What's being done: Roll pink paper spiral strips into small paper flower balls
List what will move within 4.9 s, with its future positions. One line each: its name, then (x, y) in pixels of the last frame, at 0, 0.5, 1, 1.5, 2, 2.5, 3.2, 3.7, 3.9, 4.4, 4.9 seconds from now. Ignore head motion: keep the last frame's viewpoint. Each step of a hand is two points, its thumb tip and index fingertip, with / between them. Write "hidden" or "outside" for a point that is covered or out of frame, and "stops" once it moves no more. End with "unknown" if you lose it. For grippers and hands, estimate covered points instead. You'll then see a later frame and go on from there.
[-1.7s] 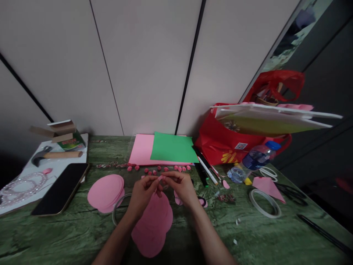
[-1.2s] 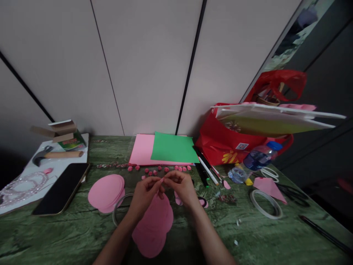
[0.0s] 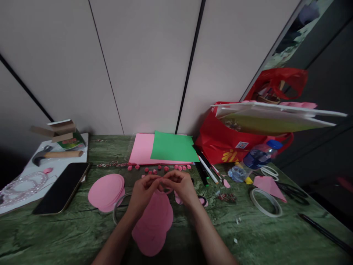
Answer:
left hand: (162, 180)/(164, 181) (161, 178)/(163, 179) (162, 180)/(164, 179) (163, 183)/(163, 178) (163, 181)/(165, 180) (162, 179)/(164, 180) (163, 181)/(165, 179) (165, 182)/(167, 181) (164, 181)/(168, 183) (164, 182)/(167, 187) (164, 183)/(164, 184)
right hand: (162, 181)/(164, 179) (163, 179)/(161, 176) (162, 181)/(164, 178) (164, 178)/(164, 176) (163, 179)/(165, 176) (163, 178)/(163, 175) (164, 178)/(163, 174) (162, 181)/(165, 179) (162, 181)/(165, 180) (161, 184)/(165, 182) (155, 193)/(161, 181)

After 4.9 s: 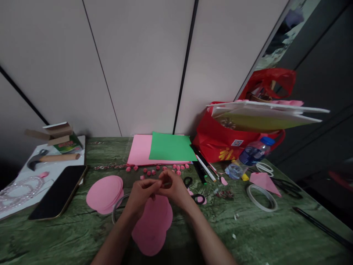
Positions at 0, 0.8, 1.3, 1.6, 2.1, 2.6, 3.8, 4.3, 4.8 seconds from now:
pink paper spiral strip: (161, 182) (162, 175) (156, 183) (155, 181) (152, 177) (155, 179) (161, 178) stops
left hand: (162, 183)/(163, 183) (160, 180)/(160, 178) (164, 186)/(165, 181) (164, 185)/(165, 181) (152, 175)/(153, 174) (156, 177)/(155, 175) (159, 179)/(159, 175) (159, 180)/(158, 178) (160, 181)/(160, 179)
right hand: (154, 192)/(159, 180) (164, 175)/(167, 170) (159, 182)/(160, 175) (157, 182)/(156, 175) (155, 184)/(155, 174) (152, 185)/(151, 186) (162, 175)/(162, 175) (160, 179)/(158, 177) (162, 180)/(159, 179)

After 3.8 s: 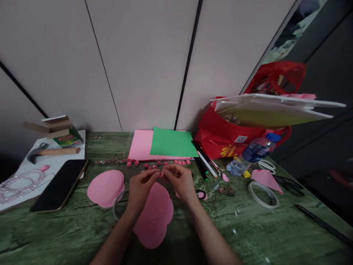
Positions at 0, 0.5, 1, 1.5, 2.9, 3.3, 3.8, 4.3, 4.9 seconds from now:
right hand: (163, 170)/(163, 169) (161, 174)/(159, 172) (163, 175)/(160, 173) (165, 176)/(160, 173) (165, 178)/(160, 177) (164, 177)/(161, 178) (162, 177)/(162, 177) (163, 176)/(163, 176) (160, 178)/(162, 179)

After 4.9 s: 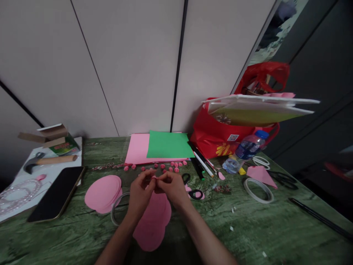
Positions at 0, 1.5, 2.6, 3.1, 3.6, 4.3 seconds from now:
pink paper spiral strip: (154, 177) (139, 166) (137, 166) (138, 165) stops
white tape roll: (121, 208) (126, 213) (131, 209) (129, 206) stops
left hand: (157, 178)/(156, 172) (139, 170)/(143, 164) stops
right hand: (156, 181)/(158, 181) (142, 209)/(136, 207) (136, 216)/(125, 202) (195, 187)/(184, 177) (200, 188)/(189, 179) (194, 188)/(188, 182)

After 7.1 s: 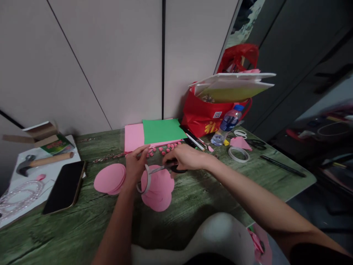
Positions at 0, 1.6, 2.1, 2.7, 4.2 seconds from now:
pink paper spiral strip: (148, 148) hidden hidden hidden (159, 158)
white tape roll: (143, 179) (143, 180) (140, 180) (135, 177) (135, 177)
small black-handled scissors: (167, 166) hidden (192, 168) (192, 168) hidden
left hand: (148, 150)/(150, 147) (145, 154)/(148, 155) (143, 158)/(145, 158) (140, 156)/(141, 155) (158, 156)/(162, 153)

